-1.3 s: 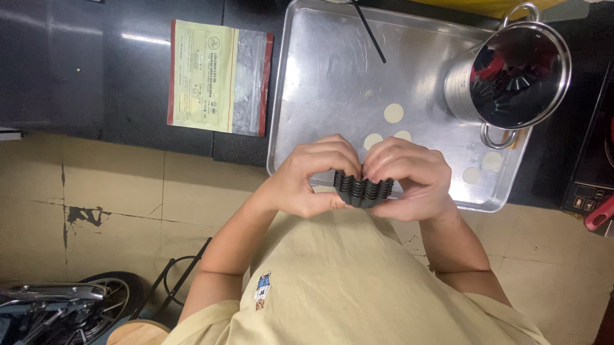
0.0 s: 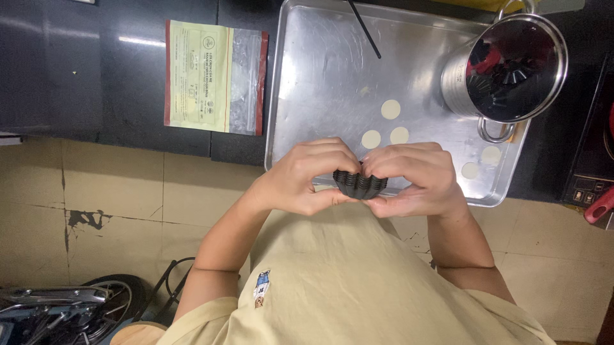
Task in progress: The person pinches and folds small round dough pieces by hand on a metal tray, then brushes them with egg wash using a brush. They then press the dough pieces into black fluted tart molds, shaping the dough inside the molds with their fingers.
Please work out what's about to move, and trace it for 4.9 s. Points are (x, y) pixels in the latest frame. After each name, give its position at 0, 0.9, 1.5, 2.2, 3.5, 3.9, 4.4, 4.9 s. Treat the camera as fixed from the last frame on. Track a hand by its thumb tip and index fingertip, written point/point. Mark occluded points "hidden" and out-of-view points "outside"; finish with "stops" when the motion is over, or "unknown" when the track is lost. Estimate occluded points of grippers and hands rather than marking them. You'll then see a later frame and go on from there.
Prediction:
stack of black fluted tart molds with dough: (360, 184) (370, 188) (369, 200) (368, 192) (365, 159) (347, 114) (357, 132) (381, 134)
left hand: (354, 202)/(352, 176) (354, 201)/(356, 197) (360, 246)/(376, 164) (357, 235)/(376, 152) (363, 172)/(366, 130) (335, 122)/(343, 93) (349, 147)/(352, 105) (347, 148)/(354, 109)
right hand: (363, 195)/(374, 176) (370, 195)/(374, 196) (369, 213)/(375, 219) (370, 203)/(390, 211) (342, 164)/(347, 138) (337, 136)/(358, 98) (349, 151)/(354, 115) (372, 161)/(379, 118)

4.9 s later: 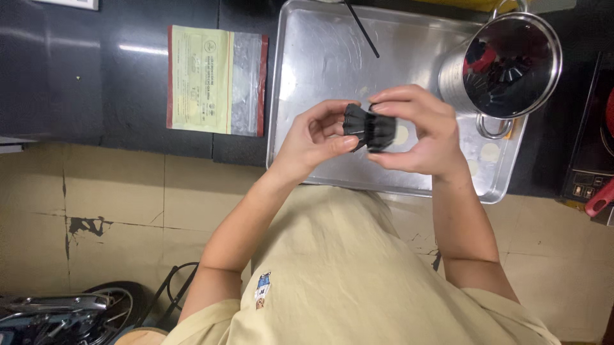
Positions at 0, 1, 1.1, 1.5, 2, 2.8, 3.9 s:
stack of black fluted tart molds with dough: (382, 128) (405, 119) (397, 114) (398, 129) (388, 130) (385, 138) (380, 148)
single black fluted tart mold: (356, 127) (320, 115) (314, 119) (309, 121) (302, 121) stops
left hand: (349, 142)/(354, 106) (317, 117)/(324, 98) (324, 121)/(323, 104) (319, 125)/(311, 114) (385, 140)/(391, 95) (389, 136)/(394, 114) (386, 152)/(386, 134)
right hand: (374, 155)/(380, 112) (421, 146)/(409, 83) (396, 145)/(410, 83) (383, 161)/(430, 99) (365, 154)/(423, 121) (365, 161)/(421, 128) (368, 178)/(415, 128)

